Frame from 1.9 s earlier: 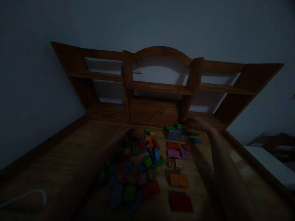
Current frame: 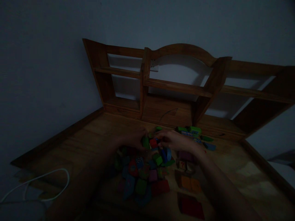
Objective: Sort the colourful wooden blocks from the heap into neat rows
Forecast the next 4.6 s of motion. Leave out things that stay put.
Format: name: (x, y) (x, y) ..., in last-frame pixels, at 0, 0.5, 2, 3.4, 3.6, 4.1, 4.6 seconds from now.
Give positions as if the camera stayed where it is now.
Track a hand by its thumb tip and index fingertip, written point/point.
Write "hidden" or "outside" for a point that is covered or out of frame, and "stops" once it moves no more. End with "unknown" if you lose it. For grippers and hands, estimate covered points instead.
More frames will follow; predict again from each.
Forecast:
green picture block: (146, 142) (155, 134) hidden hidden hidden hidden hidden
left hand: (145, 151)/(148, 140) (154, 144)/(157, 130) (156, 132)/(158, 124) (141, 117)/(142, 114) stops
right hand: (161, 145)/(153, 141) (157, 138)/(159, 141) (186, 128)/(183, 125) (189, 131)/(184, 128) stops

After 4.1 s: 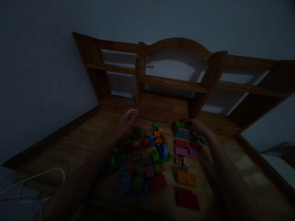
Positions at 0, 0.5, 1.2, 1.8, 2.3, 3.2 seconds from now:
right hand: (188, 128)/(182, 124) (188, 128)/(182, 125) (189, 129)/(182, 125) (189, 128)/(182, 125) (190, 123)/(186, 119) (164, 147)/(157, 139)

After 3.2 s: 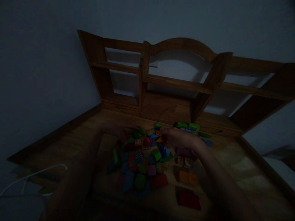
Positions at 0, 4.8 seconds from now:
right hand: (165, 146)/(159, 138) (204, 153)/(199, 147)

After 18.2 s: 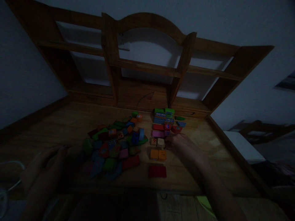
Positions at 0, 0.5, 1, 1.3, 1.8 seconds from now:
right hand: (167, 146)/(165, 145) (172, 141)/(168, 143) (175, 126)/(177, 133) (171, 126)/(172, 131) (170, 127)/(172, 132)

